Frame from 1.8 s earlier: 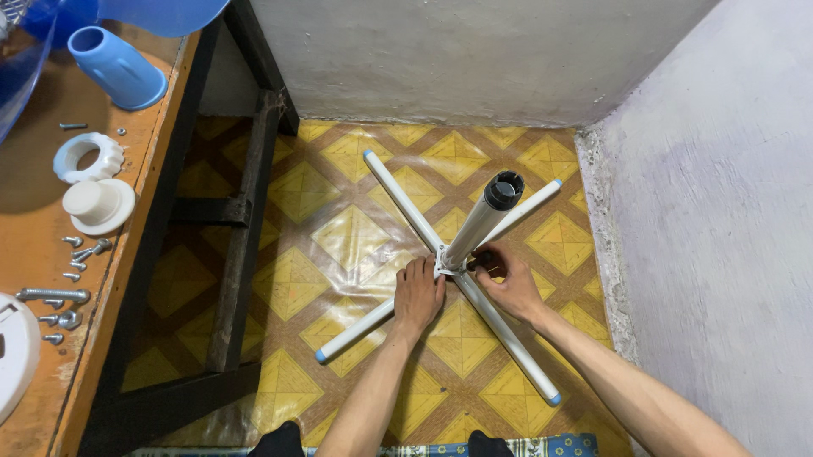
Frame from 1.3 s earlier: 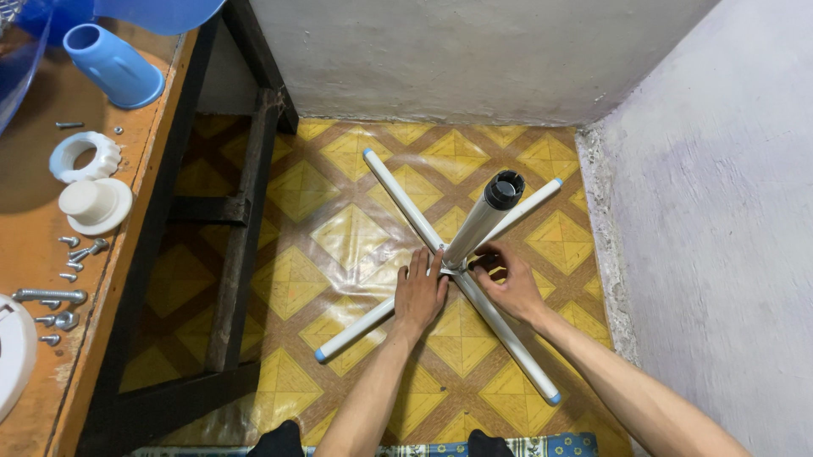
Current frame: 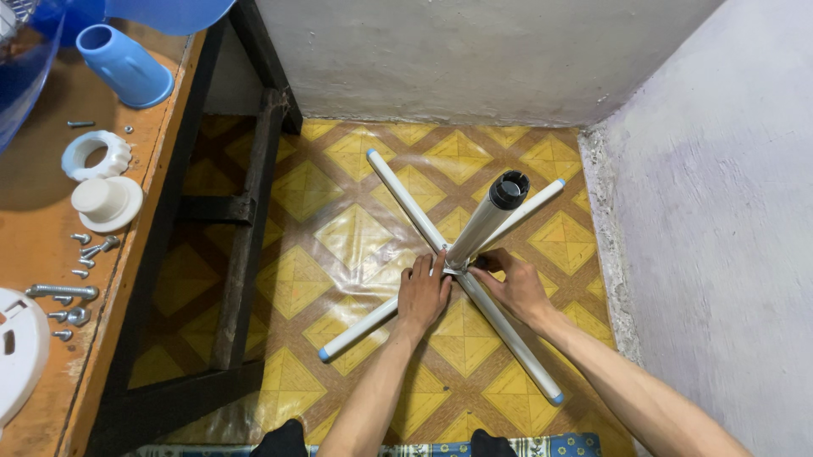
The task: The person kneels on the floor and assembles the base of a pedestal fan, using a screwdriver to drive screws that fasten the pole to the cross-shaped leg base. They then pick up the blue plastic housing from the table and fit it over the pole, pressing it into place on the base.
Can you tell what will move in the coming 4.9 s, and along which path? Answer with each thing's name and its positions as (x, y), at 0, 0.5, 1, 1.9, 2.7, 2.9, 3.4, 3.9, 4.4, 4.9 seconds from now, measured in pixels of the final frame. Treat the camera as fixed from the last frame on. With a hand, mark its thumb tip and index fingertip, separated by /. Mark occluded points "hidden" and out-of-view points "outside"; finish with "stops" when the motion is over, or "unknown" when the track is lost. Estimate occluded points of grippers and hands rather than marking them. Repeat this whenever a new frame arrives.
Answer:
black-handled screwdriver: (485, 264) (488, 256) (488, 261) (486, 262) (488, 261) (487, 263) (488, 258) (478, 266) (513, 246) (484, 290)
right hand: (474, 272)/(482, 256) (477, 261)/(490, 249) (480, 272)/(483, 254) (476, 270)/(479, 254) (483, 269)/(486, 251) (478, 274)/(484, 259) (478, 266)/(484, 252) (468, 274)/(473, 268) (499, 250)/(500, 254) (473, 307)/(491, 289)

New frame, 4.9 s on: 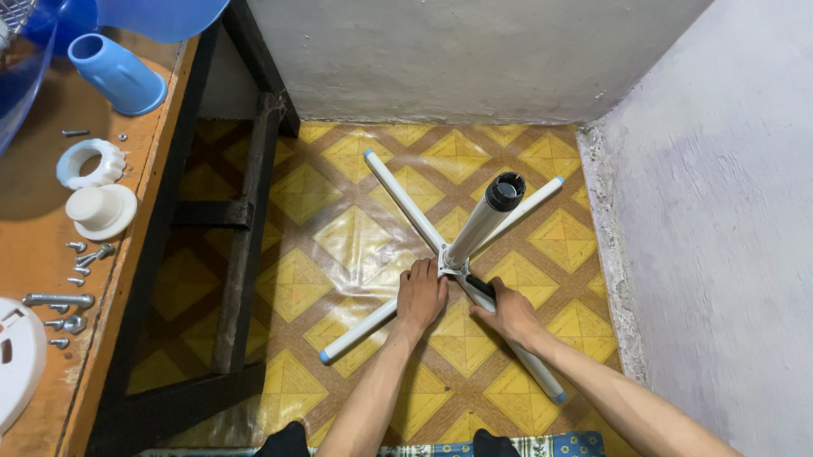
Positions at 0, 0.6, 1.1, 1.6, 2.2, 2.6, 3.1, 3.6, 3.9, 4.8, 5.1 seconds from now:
white cross-shaped fan base with pole: (453, 261) (453, 263) (458, 263) (465, 245) stops
black-handled screwdriver: (484, 289) (480, 301) (489, 299) (506, 261) (488, 271) (467, 224) (441, 184) (260, 185) (137, 165) (173, 165) (279, 145)
short silver screw: (76, 246) (76, 246) (76, 246) (76, 246) (76, 246) (76, 246) (76, 246) hidden hidden (62, 196) (222, 177)
left hand: (448, 278)/(437, 255) (441, 281)/(436, 258) (451, 282)/(442, 259) (468, 283)/(453, 263) (448, 286)/(435, 264) (425, 253)/(417, 207) (412, 267)/(395, 197) (141, 284)/(124, 223) (10, 240)/(11, 198) (41, 194)/(47, 183) (188, 170)/(208, 154)
right hand: (473, 307)/(491, 288) (481, 315)/(489, 303) (493, 308)/(498, 294) (521, 265)/(512, 251) (492, 283)/(486, 268) (467, 247)/(467, 224) (440, 205)/(434, 181) (266, 216)/(258, 172) (144, 199)/(138, 151) (175, 199)/(169, 151) (273, 181)/(275, 133)

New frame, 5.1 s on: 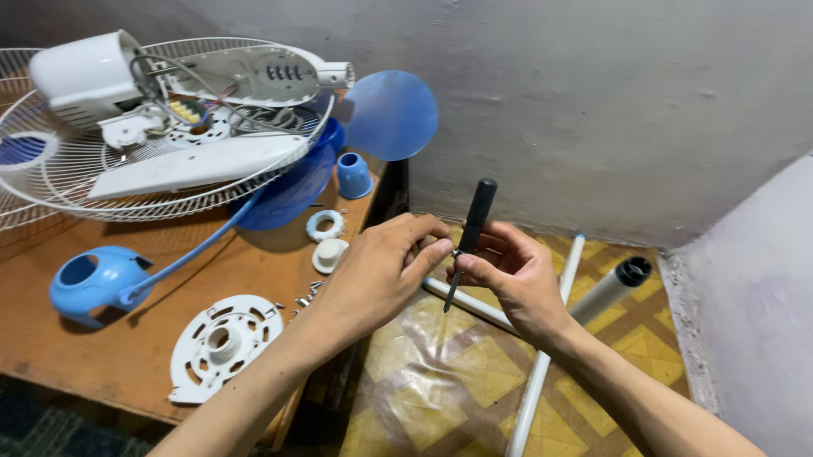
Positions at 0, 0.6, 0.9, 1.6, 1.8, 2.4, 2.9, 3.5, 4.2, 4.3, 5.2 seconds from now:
white cross-shaped fan base with pole: (549, 335) (549, 335) (549, 335) (549, 335) (549, 335) (549, 335) (549, 335) (549, 335) (551, 342) (551, 343) (537, 350)
black-handled screwdriver: (471, 237) (638, 286) (646, 307) (627, 362) (623, 362) (615, 363) (597, 360) (581, 356) (576, 355) (575, 356) (565, 357)
short silver screw: (455, 253) (620, 306) (603, 331) (566, 363) (564, 364) (560, 361) (554, 359) (551, 356) hidden hidden hidden
left hand: (446, 246)/(445, 238) (622, 311)/(615, 301) (604, 338)/(598, 325) (567, 368)/(566, 360) (566, 368)/(565, 361) (561, 364)/(560, 357) (553, 364)/(552, 357) (551, 360)/(550, 352) (535, 343)/(534, 321) (534, 340)/(531, 322) (523, 351)/(506, 338)
right hand: (468, 260)/(465, 230) (634, 305)/(628, 272) (633, 329)/(638, 297) (609, 367)/(622, 355) (605, 368)/(618, 355) (597, 366)/(607, 355) (583, 362)/(586, 356) (571, 360)/(576, 349) (566, 360)/(576, 356) (564, 359)/(577, 358) (547, 356)/(568, 350)

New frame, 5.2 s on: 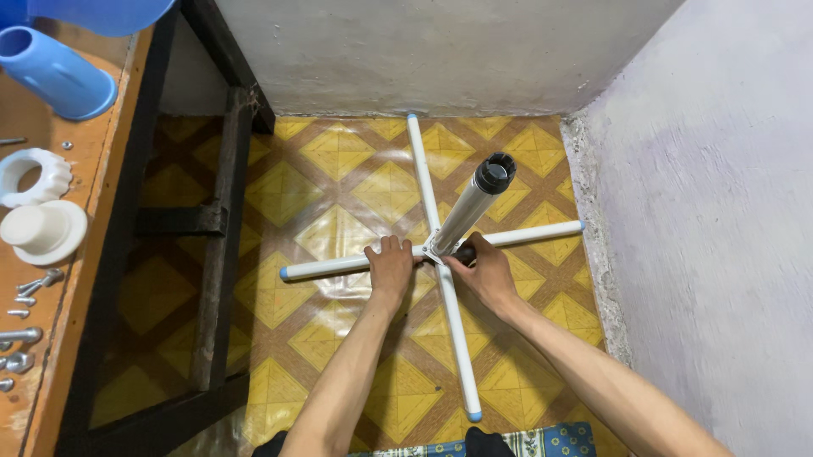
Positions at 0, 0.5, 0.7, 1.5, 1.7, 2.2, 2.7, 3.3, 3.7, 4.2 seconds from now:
right hand: (444, 258)/(466, 247) (459, 257)/(467, 241) (452, 257)/(473, 250) (456, 254)/(475, 255) (455, 259)/(464, 242) (458, 256)/(472, 253) (459, 266)/(465, 251) (461, 260)/(466, 245) (454, 257)/(462, 243) (455, 255)/(470, 248)

